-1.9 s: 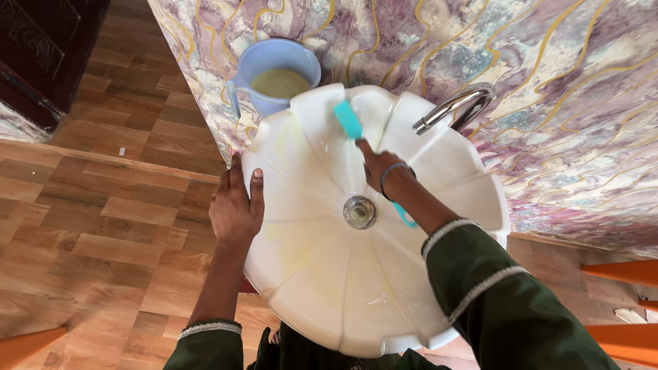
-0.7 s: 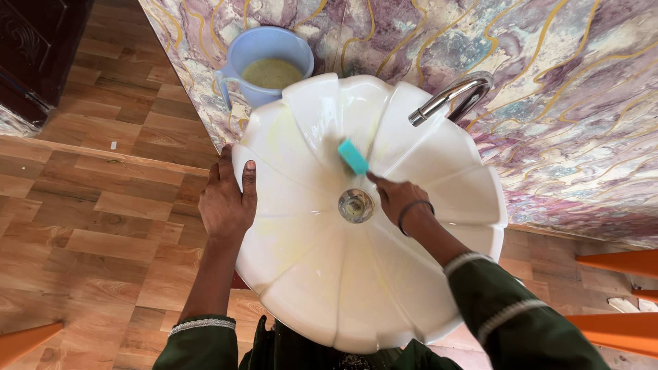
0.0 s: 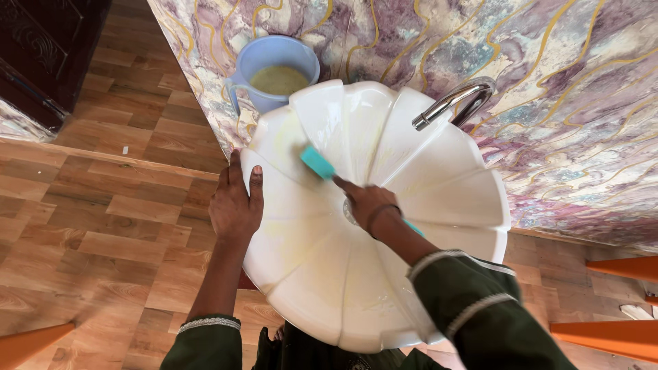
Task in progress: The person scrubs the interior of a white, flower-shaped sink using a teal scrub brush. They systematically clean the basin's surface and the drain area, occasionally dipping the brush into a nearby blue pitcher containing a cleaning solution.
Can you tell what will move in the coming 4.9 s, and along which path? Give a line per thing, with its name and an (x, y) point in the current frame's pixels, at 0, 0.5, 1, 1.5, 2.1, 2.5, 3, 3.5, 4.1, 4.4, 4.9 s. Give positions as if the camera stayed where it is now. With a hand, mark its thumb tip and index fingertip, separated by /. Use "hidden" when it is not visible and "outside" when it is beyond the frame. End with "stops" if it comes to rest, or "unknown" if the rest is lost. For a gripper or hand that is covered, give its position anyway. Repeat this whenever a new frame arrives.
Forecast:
teal scrub brush: (324, 169) (343, 169) (342, 176) (343, 171) (352, 184) (360, 135) (349, 148) (359, 154) (348, 144) (373, 199) (373, 195)
left hand: (258, 169)/(236, 150) (256, 173)/(240, 154) (261, 174)/(238, 154) (261, 175)/(239, 156) (259, 176)/(240, 159) (258, 181)/(245, 163) (254, 178)/(236, 154) (257, 178)/(235, 159) (249, 178)/(229, 160) (249, 177)/(229, 160) (246, 172)/(226, 156)
right hand: (349, 196)/(336, 176) (368, 195)/(355, 176) (369, 198)/(353, 180) (366, 193)/(354, 176) (383, 204)/(364, 187) (386, 169)/(369, 145) (368, 185)/(358, 158) (373, 195)/(367, 166) (372, 181)/(360, 156) (405, 220)/(383, 203) (407, 214)/(386, 199)

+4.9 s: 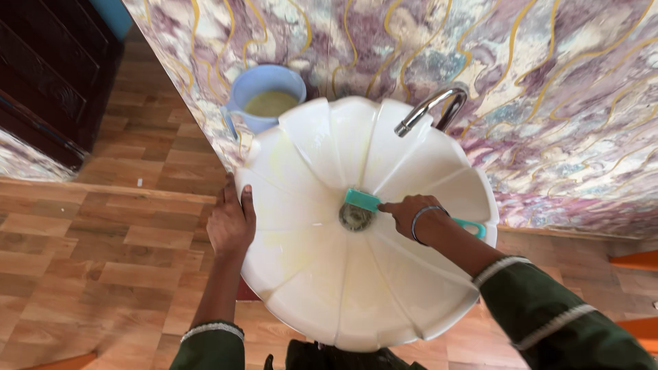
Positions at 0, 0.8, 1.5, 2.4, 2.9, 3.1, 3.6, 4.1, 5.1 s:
teal scrub brush: (370, 203) (375, 133) (355, 192) (351, 247) (373, 237) (359, 221) (373, 240) (373, 251) (302, 191)
right hand: (404, 219)/(383, 206) (403, 167)/(383, 141) (393, 217)/(364, 197) (399, 270)/(364, 256) (416, 268)/(380, 246) (403, 258)/(367, 225) (424, 275)/(380, 245) (422, 273)/(382, 255) (343, 224)/(310, 198)

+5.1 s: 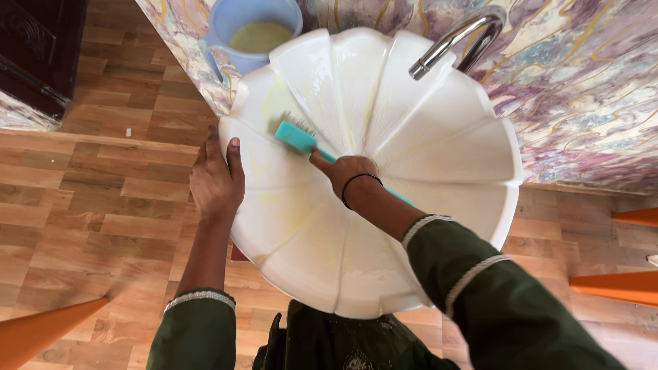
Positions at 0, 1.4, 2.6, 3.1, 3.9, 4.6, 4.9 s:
teal scrub brush: (304, 143) (326, 167) (374, 136) (377, 144) (356, 73) (349, 152) (364, 88)
left hand: (235, 139)/(211, 124) (335, 195)/(325, 182) (337, 167)/(351, 143) (336, 177)/(349, 152) (327, 121)/(335, 89) (320, 190)/(330, 160) (344, 137)/(346, 106)
right hand: (350, 180)/(314, 151) (346, 191)/(347, 174) (474, 165)/(508, 132) (462, 171)/(507, 127) (459, 175)/(498, 129) stops

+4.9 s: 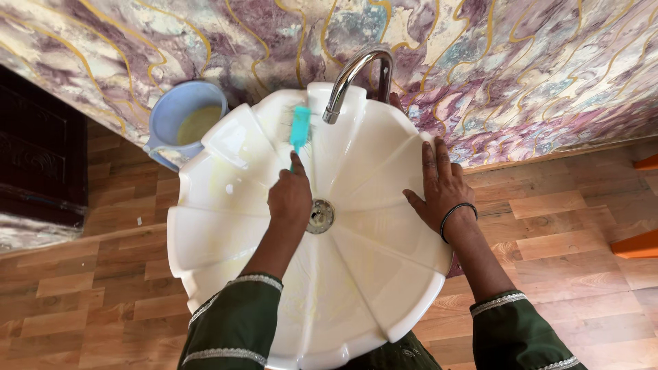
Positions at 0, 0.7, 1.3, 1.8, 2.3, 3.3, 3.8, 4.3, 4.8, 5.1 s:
teal scrub brush: (299, 136) (296, 193) (258, 179) (287, 201) (274, 174) (297, 155) (305, 169) (338, 183) (336, 193) (363, 182)
left hand: (295, 185)/(288, 156) (277, 237)/(280, 207) (243, 223)/(250, 192) (266, 247)/(272, 216) (254, 210)/(256, 180) (294, 202)/(289, 171) (294, 214)/(294, 183) (319, 230)/(322, 198) (310, 243)/(319, 210) (324, 230)/(342, 195)

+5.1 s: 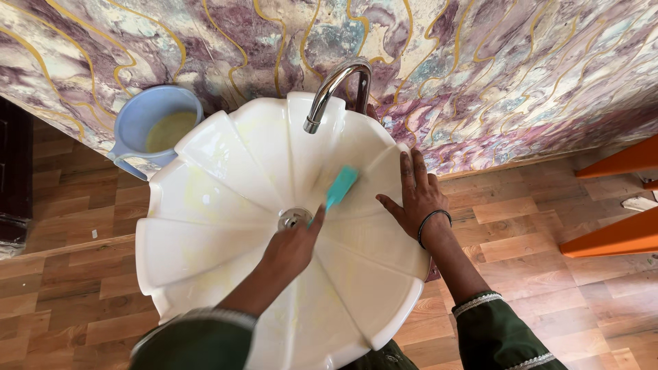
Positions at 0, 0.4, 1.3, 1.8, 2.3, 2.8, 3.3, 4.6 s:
teal scrub brush: (338, 191) (361, 170) (348, 205) (314, 202) (299, 206) (274, 214) (285, 226) (214, 205)
left hand: (301, 240)/(318, 204) (321, 215)/(340, 183) (311, 254)/(328, 220) (282, 246)/(296, 212) (272, 254)/(282, 221) (254, 256)/(259, 225) (256, 276)/(267, 243) (200, 260)/(201, 224)
right hand: (379, 198)/(407, 154) (393, 182)/(407, 152) (419, 173)/(412, 150) (411, 173)/(410, 151) (408, 173)/(410, 151) (402, 174)/(410, 151) (399, 176)/(409, 150) (391, 185)/(411, 152)

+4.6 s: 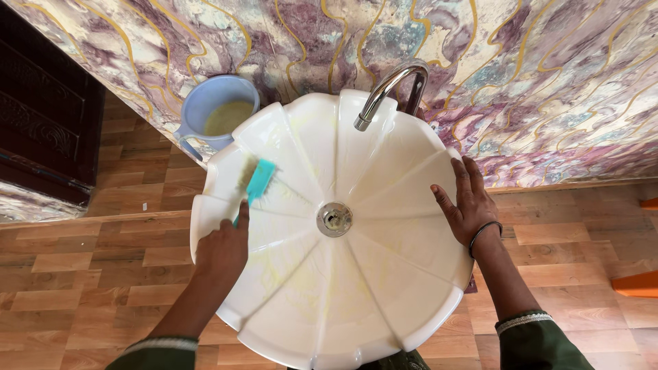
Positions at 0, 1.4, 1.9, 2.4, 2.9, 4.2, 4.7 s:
teal scrub brush: (257, 186) (273, 180) (284, 187) (283, 185) (299, 201) (240, 227) (255, 246)
left hand: (238, 235)/(243, 202) (262, 222)/(261, 193) (270, 225)/(271, 198) (270, 221)/(272, 195) (285, 234)/(288, 212) (220, 297)/(235, 241) (222, 296)/(244, 252)
right hand: (435, 188)/(459, 157) (438, 183)/(462, 152) (438, 180)/(462, 150) stops

